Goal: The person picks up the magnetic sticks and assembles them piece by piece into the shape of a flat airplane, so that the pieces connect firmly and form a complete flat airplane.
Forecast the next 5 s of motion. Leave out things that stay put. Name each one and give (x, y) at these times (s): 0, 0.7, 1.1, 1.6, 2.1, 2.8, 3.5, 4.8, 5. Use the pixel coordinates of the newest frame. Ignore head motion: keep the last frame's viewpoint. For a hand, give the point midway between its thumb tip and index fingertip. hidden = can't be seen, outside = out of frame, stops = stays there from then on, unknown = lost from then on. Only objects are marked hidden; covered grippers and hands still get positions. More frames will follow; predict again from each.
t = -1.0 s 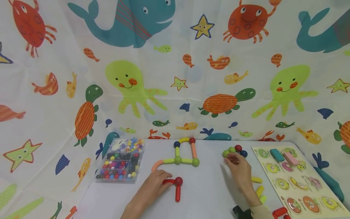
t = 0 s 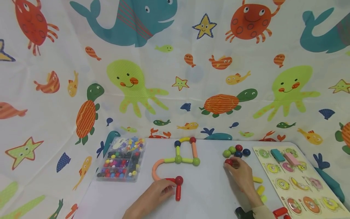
red magnetic ball: (229, 162) (197, 182) (184, 201) (182, 202) (178, 204) stops
curved pink magnetic stick: (245, 184) (245, 184) (245, 184) (245, 184) (245, 184) (245, 184) hidden (230, 183) (225, 184)
right hand: (225, 162) (193, 183) (180, 202) (178, 204) (177, 205) (196, 196) (238, 182) (230, 186) (225, 187)

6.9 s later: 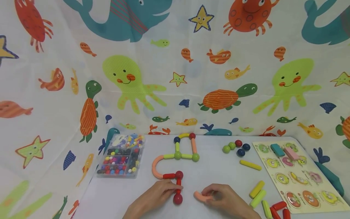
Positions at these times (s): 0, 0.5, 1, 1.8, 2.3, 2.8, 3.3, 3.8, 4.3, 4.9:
curved pink magnetic stick: (201, 198) (190, 207) (190, 207) (190, 207) (191, 208) (191, 207) stops
dark blue magnetic ball: (241, 153) (241, 153) (241, 153) (241, 153) (241, 152) (240, 153) (228, 158) (212, 176) (206, 188) (202, 194)
left hand: (176, 193) (176, 193) (176, 193) (181, 194) (187, 204) (189, 209) (190, 210) (190, 211) (191, 211) (191, 207)
right hand: (199, 199) (187, 208) (188, 205) (233, 155) (237, 151) (237, 153) (225, 157) (209, 176) (203, 189) (198, 194)

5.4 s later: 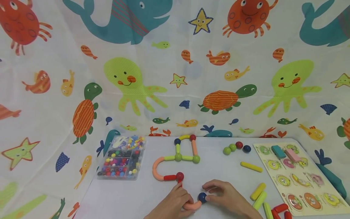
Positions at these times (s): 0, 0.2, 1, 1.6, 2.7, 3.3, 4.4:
long yellow magnetic stick: (251, 167) (251, 167) (251, 166) (250, 167) (234, 163) (208, 176) (201, 182)
right hand: (202, 193) (212, 180) (249, 162) (247, 166) (231, 163) (205, 174) (199, 180)

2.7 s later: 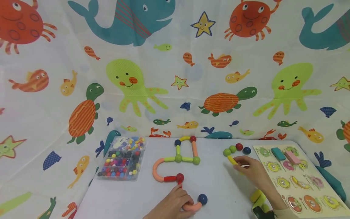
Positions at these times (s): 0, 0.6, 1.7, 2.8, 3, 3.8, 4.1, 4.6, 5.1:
long yellow magnetic stick: (235, 164) (209, 177) (202, 183) stops
green magnetic ball: (227, 152) (227, 152) (227, 152) (227, 152) (227, 153) (224, 154) (220, 157) (208, 163) (201, 167)
left hand: (192, 212) (192, 212) (192, 212) (192, 213) (192, 211) (194, 197) (197, 192) (199, 189) (200, 193)
right hand: (231, 164) (205, 176) (200, 181) (224, 157) (227, 151) (222, 154) (219, 157) (206, 163) (198, 167)

